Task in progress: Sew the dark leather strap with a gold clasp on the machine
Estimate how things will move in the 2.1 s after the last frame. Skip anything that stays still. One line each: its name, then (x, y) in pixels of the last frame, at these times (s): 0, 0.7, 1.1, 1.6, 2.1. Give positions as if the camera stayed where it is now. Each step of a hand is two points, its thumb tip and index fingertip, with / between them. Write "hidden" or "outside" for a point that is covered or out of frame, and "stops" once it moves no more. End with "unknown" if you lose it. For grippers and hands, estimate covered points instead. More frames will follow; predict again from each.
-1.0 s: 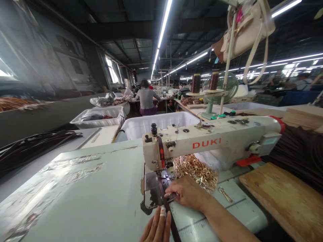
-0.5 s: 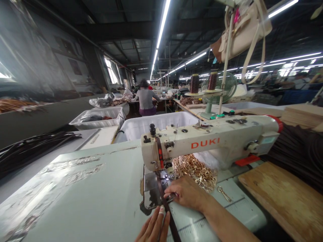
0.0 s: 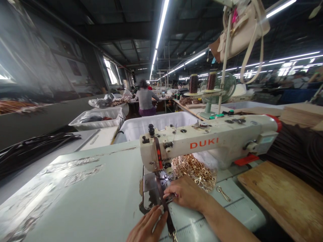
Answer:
dark leather strap with gold clasp: (165, 206) (161, 194) (160, 187) (159, 182) (157, 183)
right hand: (166, 197)/(164, 197) (171, 187)/(166, 187) (171, 185)/(168, 187) (167, 184)/(171, 189) (169, 186)/(170, 190)

